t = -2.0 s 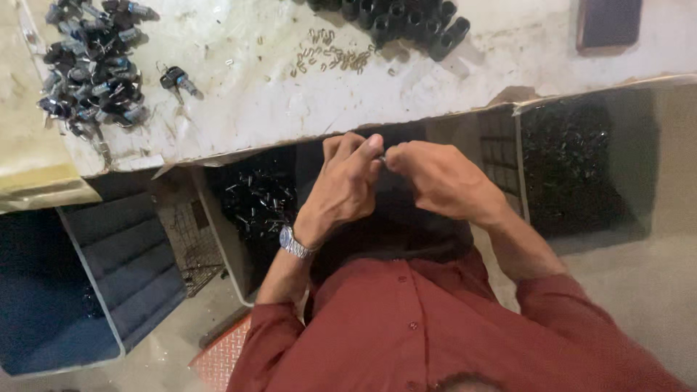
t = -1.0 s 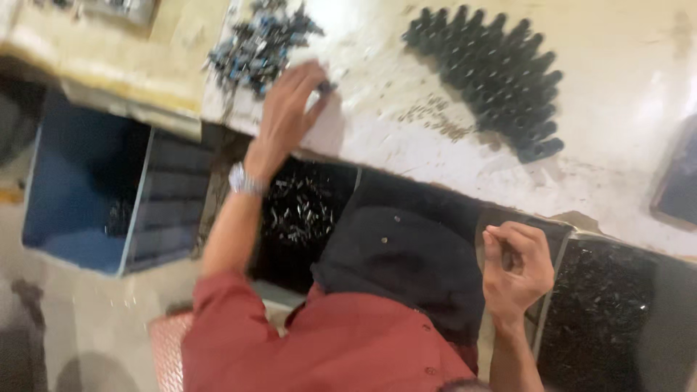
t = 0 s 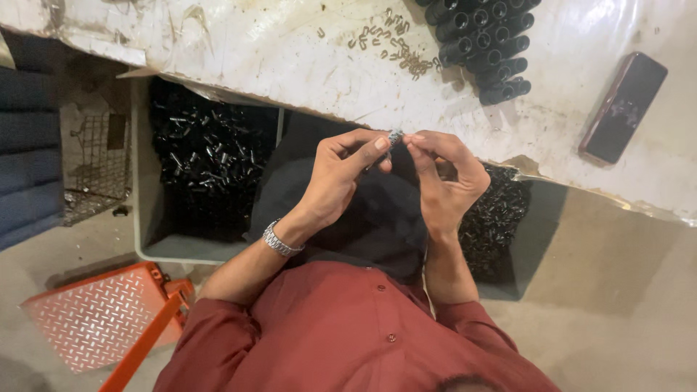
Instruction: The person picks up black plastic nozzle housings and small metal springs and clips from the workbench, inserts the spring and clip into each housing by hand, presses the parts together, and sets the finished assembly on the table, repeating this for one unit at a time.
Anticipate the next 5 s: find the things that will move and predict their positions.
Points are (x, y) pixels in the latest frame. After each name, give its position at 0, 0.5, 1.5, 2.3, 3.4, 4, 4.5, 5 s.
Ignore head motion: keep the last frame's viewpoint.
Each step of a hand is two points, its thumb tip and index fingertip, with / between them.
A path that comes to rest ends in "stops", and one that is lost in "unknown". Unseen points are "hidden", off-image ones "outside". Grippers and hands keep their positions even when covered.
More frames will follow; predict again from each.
lock cylinder with keys: (391, 140) (391, 137) (397, 155) (458, 166) hidden hidden hidden hidden
lock cylinder with keys: hidden hidden hidden hidden hidden outside (323, 76) (308, 75)
left hand: (381, 144)/(392, 141) (382, 142)/(391, 138) (393, 166)/(393, 144) outside (234, 57)/(249, 35) outside (327, 86)/(325, 62) (312, 89)/(307, 63)
right hand: (412, 146)/(420, 140) (420, 144)/(424, 139) (405, 152)/(414, 144) (455, 180)/(457, 157) (341, 104)/(363, 53) (351, 92)/(361, 50) (369, 90)/(385, 47) (385, 76)/(391, 66)

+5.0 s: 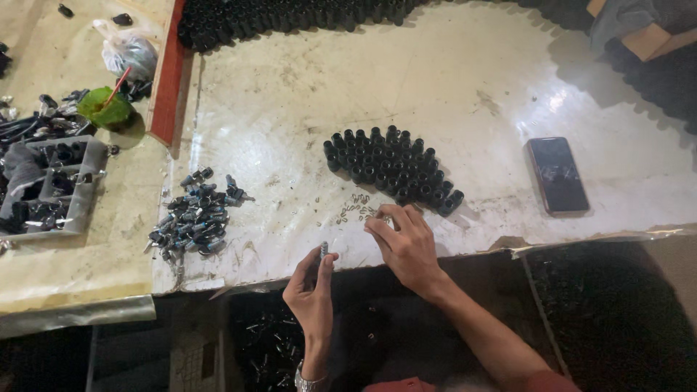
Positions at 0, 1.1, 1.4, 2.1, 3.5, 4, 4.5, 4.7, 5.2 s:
lock cylinder with keys: (323, 253) (377, 256) (381, 257) (391, 269) hidden hidden hidden (403, 287) (333, 322)
left hand: (329, 260)/(321, 246) (368, 268)/(365, 250) (368, 277)/(368, 257) (394, 298)/(385, 274) (391, 262)/(394, 239) unknown
right hand: (369, 232)/(369, 225) (385, 255)/(385, 248) (389, 254)/(387, 241) (399, 268)/(396, 263) (407, 255)/(406, 250) unknown

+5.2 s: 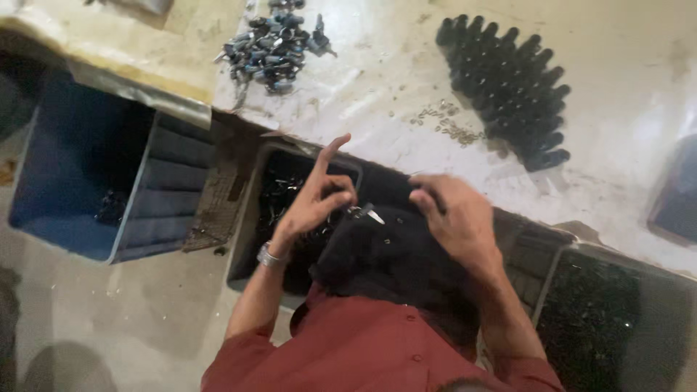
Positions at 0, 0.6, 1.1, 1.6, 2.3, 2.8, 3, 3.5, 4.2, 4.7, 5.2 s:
lock cylinder with keys: hidden hidden (382, 179) (389, 182) (394, 166) (406, 183) (417, 195) (423, 197) (418, 212) (484, 223) (503, 206)
black plastic housing: hidden hidden hidden hidden hidden hidden hidden hidden (450, 35) (450, 35) (437, 91)
small metal clip: hidden hidden hidden hidden hidden (447, 178) (431, 192) (433, 190) hidden hidden hidden
left hand: (353, 193)/(348, 139) (340, 31)/(337, 29) (383, 179)/(380, 167) (387, 186)/(388, 174) (393, 172)/(394, 160) (403, 190)/(405, 178) (410, 198)/(417, 194) (413, 205)/(418, 204) (413, 219)/(417, 212) (454, 59)/(455, 34) (445, 90)/(466, 69)
right hand: (414, 199)/(416, 178) (457, 152)/(461, 143) (455, 172)/(456, 152) (416, 183)/(435, 144) (435, 198)/(430, 172) (454, 190)/(452, 177) (439, 199)/(447, 183) (435, 199)/(441, 193) (429, 212)/(433, 201) (491, 222)/(481, 216) (501, 216)/(505, 198)

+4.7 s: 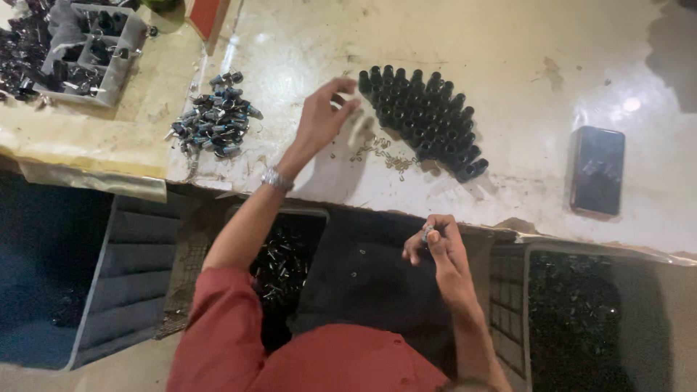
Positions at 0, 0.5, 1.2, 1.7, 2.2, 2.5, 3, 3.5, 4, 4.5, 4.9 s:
lock cylinder with keys: (427, 234) (441, 216) (389, 231) hidden hidden hidden hidden hidden hidden hidden hidden
lock cylinder with keys: hidden hidden hidden hidden hidden hidden (256, 120) (318, 196) (357, 207) (370, 215) (377, 224)
black plastic housing: (365, 85) (360, 130) (376, 224) (262, 209) hidden hidden hidden hidden hidden hidden hidden
small metal clip: hidden hidden hidden hidden hidden hidden hidden (369, 189) (366, 209) (373, 215) hidden
left hand: (368, 102)/(364, 83) (364, 128)/(376, 108) (374, 232)/(378, 194) (282, 198)/(297, 189) (262, 123)/(268, 109) (268, 114)/(257, 100) (271, 117)/(263, 106) (308, 186)/(320, 176) (358, 215)/(353, 200) (364, 225)/(363, 209) (364, 230)/(375, 214)
right hand: (432, 232)/(424, 229) (440, 225)/(441, 209) (381, 229)/(389, 222) (375, 196)/(389, 168) (386, 189)/(394, 169) (386, 191)/(393, 170) (389, 181)/(392, 171) (379, 199)/(376, 188) (374, 218)/(375, 206) (378, 223)/(380, 219) (386, 229)/(387, 222)

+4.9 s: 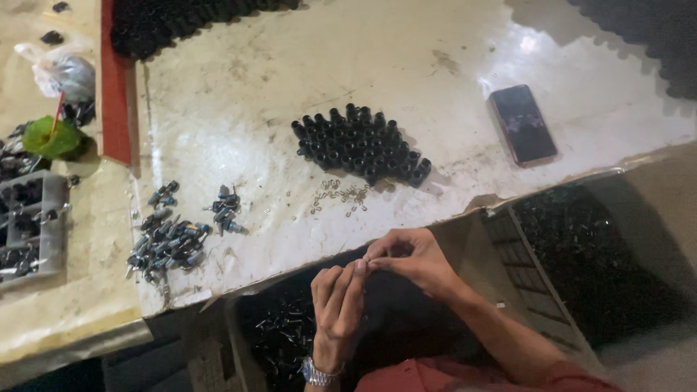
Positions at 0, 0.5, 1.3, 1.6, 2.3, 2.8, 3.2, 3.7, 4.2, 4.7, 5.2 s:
lock cylinder with keys: (365, 264) (404, 245) (435, 208) (430, 211) (433, 223) (438, 229) (414, 227) (381, 245) (371, 255) (363, 265) (375, 268)
black plastic housing: hidden hidden (314, 152) (314, 152) (314, 152) (316, 149) (349, 233) (365, 245) (353, 257) (341, 265) hidden
left hand: (356, 276)/(358, 258) (301, 174)/(293, 163) (321, 153)/(311, 142) (320, 151)/(311, 141) (320, 147)/(313, 137) (325, 146)/(315, 130) (352, 217)/(353, 208) (365, 246)/(363, 224) (359, 252)/(361, 240) (355, 267)/(347, 238) (364, 282)/(356, 248)
right hand: (375, 263)/(373, 256) (408, 245)/(403, 242) (439, 215)/(429, 202) (435, 217)/(425, 206) (437, 230)/(427, 215) (444, 239)/(434, 224) (421, 235)/(413, 219) (393, 247)/(386, 242) (383, 256)/(377, 254) (372, 269)/(368, 266) (369, 271)/(377, 260)

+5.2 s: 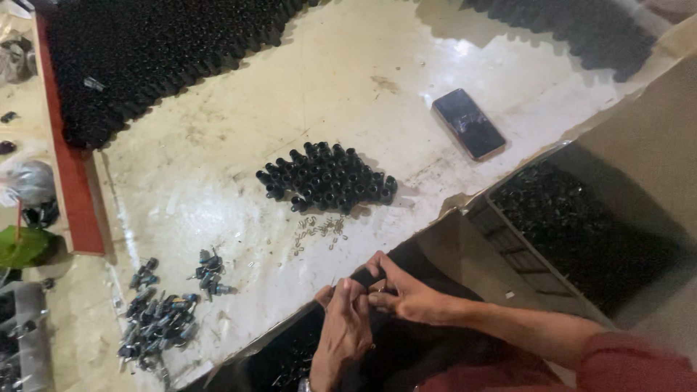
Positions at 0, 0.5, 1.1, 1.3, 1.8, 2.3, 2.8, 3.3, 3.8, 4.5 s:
lock cylinder with keys: hidden hidden hidden hidden (189, 286) (185, 270) (313, 270) (343, 268) (355, 265) (428, 200)
small metal clip: hidden hidden hidden hidden hidden (319, 236) (331, 256) (343, 264) hidden hidden
left hand: (364, 308)/(348, 277) (254, 362)/(260, 340) (228, 257)/(200, 252) (217, 261)/(205, 261) (195, 281)/(179, 278) (190, 268)/(181, 258) (317, 268)/(303, 260) (340, 281)/(335, 268) (350, 278)/(347, 263) (263, 218)/(259, 208)
right hand: (365, 297)/(370, 283) (336, 263)/(327, 229) (340, 245)/(330, 237) (340, 250)/(331, 242) (342, 249)/(325, 238) (337, 250)/(325, 241) (335, 258)/(337, 252) (350, 266)/(348, 257) (363, 257)/(356, 253) (437, 201)/(417, 195)

